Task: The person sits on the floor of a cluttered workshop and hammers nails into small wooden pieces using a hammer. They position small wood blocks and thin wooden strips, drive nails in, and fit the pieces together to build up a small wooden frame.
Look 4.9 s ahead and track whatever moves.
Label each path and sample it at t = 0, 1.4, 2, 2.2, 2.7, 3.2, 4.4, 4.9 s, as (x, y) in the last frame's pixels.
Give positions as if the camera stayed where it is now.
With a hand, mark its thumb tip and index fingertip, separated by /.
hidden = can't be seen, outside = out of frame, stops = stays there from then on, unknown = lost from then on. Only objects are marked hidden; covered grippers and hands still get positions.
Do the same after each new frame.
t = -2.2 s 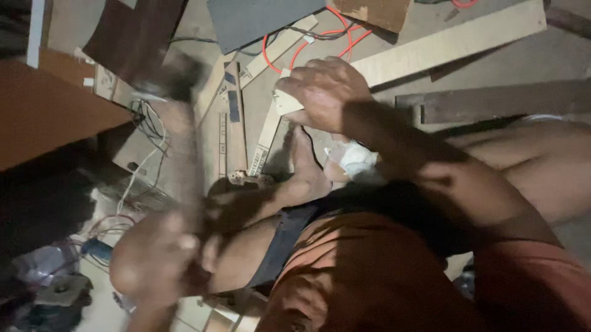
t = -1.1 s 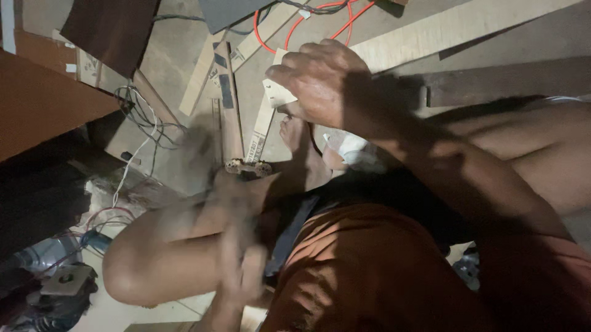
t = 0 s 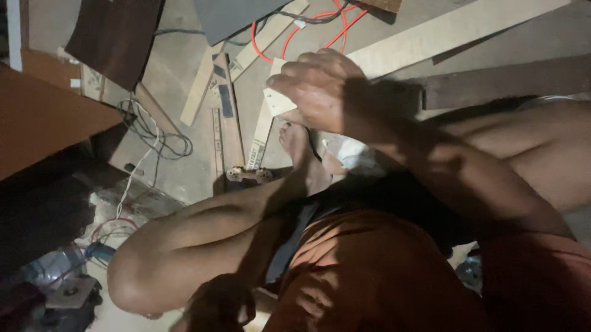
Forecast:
wooden-handled hammer: hidden (251, 140) (278, 147) (278, 156) (274, 156) (277, 151) (246, 70) (230, 88)
partly assembled wooden frame: (406, 48) (311, 83) (315, 82) (314, 83) (309, 87) (309, 86) (328, 81) (340, 78)
left hand: (241, 274)/(235, 240) (271, 192)/(271, 185) (292, 205)/(296, 194) (290, 213)/(293, 198) (287, 211)/(293, 210) (291, 212)/(296, 207) (295, 139)/(276, 124) (275, 152)/(265, 139)

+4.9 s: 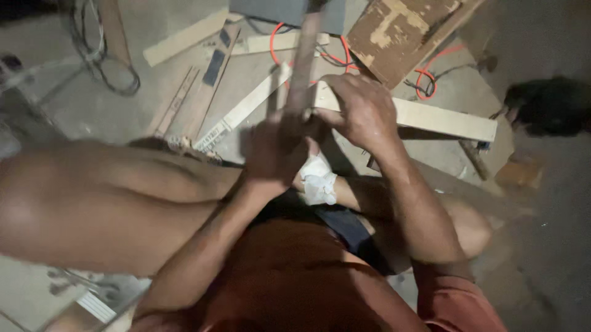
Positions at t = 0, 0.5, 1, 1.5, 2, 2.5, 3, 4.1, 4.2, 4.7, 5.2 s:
wooden-handled hammer: (303, 65) (280, 154) (262, 153) (252, 155) (270, 121) (319, 27) (295, 30) (193, 101) (253, 146) (250, 140) (180, 86)
partly assembled wooden frame: (388, 113) (404, 123) (401, 123) (400, 121) (409, 119) (367, 101) (371, 101) (414, 120) stops
left hand: (305, 141)/(303, 126) (260, 220)/(254, 188) (239, 217)/(233, 181) (224, 219)/(216, 182) (256, 192)/(249, 163) (329, 83)/(330, 64) (313, 76)/(301, 55) (242, 229)/(230, 178) (246, 212)/(233, 170) (221, 215)/(215, 183) (218, 229)/(213, 174)
right hand: (318, 113)/(328, 81) (314, 124)/(323, 87) (308, 126)/(316, 91) (306, 128)/(315, 89) (318, 114)/(329, 79) (327, 110)/(338, 74) (322, 111)/(333, 77) (313, 118)/(337, 93) (311, 118)/(336, 96) (310, 121)/(335, 95) (312, 119)/(337, 91)

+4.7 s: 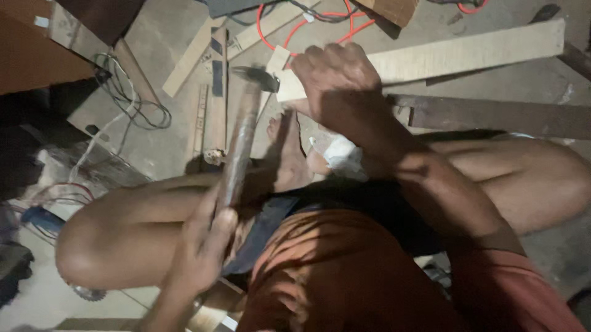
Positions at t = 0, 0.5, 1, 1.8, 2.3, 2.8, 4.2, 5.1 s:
wooden-handled hammer: (240, 143) (118, 134) (181, 134) (246, 134) (246, 81) (251, 78) stops
partly assembled wooden frame: (411, 63) (418, 56) (421, 55) (437, 55) (446, 3) (427, 74) (374, 79) (383, 87)
left hand: (228, 220)/(225, 190) (200, 242)/(188, 194) (224, 232)/(210, 193) (234, 195)/(223, 165) (257, 86)/(244, 78) (334, 75)/(311, 31) (323, 99)/(315, 67) (321, 99)/(309, 73)
right hand: (285, 107)/(300, 69) (287, 104)/(301, 64) (298, 85)/(305, 65) (290, 105)/(303, 64) (371, 15)/outside outside (439, 57)/(448, 59) (560, 92)/(581, 66)

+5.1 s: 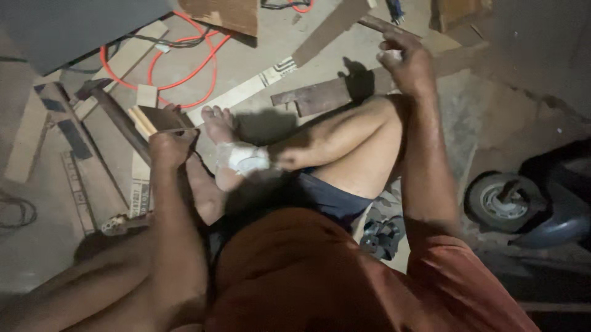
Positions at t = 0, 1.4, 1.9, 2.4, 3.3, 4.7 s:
partly assembled wooden frame: (245, 90) (239, 78) (282, 79) (282, 79) (231, 69) (65, 19)
pale plywood strip with printed markings: (142, 161) hidden hidden hidden outside outside
left hand: (201, 120)/(179, 99) (141, 132)/(126, 117) unknown
right hand: (382, 56)/(386, 35) (252, 126)/(243, 112) (239, 115)/(229, 100) (242, 99)/(233, 87) (240, 84)/(223, 67) (130, 17)/outside

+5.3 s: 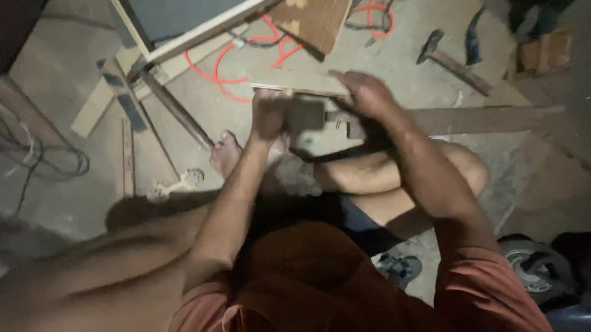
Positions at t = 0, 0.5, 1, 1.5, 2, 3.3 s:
pale plywood strip with printed markings: (300, 84) (339, 86) stops
left hand: (292, 81)/(288, 69) (227, 84)/(217, 73) (203, 108)/(169, 93) (205, 109)/(173, 95) (201, 109)/(172, 97) (190, 99)/(165, 90)
right hand: (339, 100)/(329, 69) (330, 86)/(323, 72) (285, 136)/(279, 123) (289, 132)/(288, 129) (284, 137)/(287, 128) (292, 103)/(287, 94)

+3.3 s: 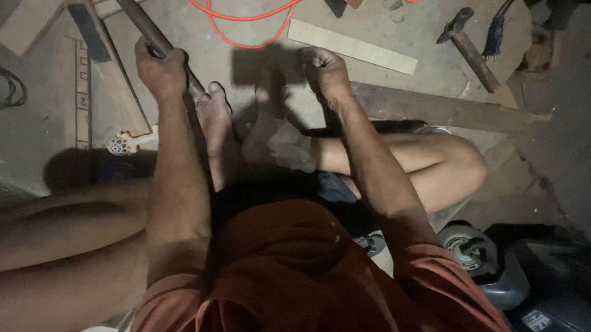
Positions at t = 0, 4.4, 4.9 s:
wooden-handled hammer: (155, 39) (271, 55) (269, 58)
left hand: (176, 31)/(143, 10) (267, 81)/(258, 61) (268, 85)/(256, 61)

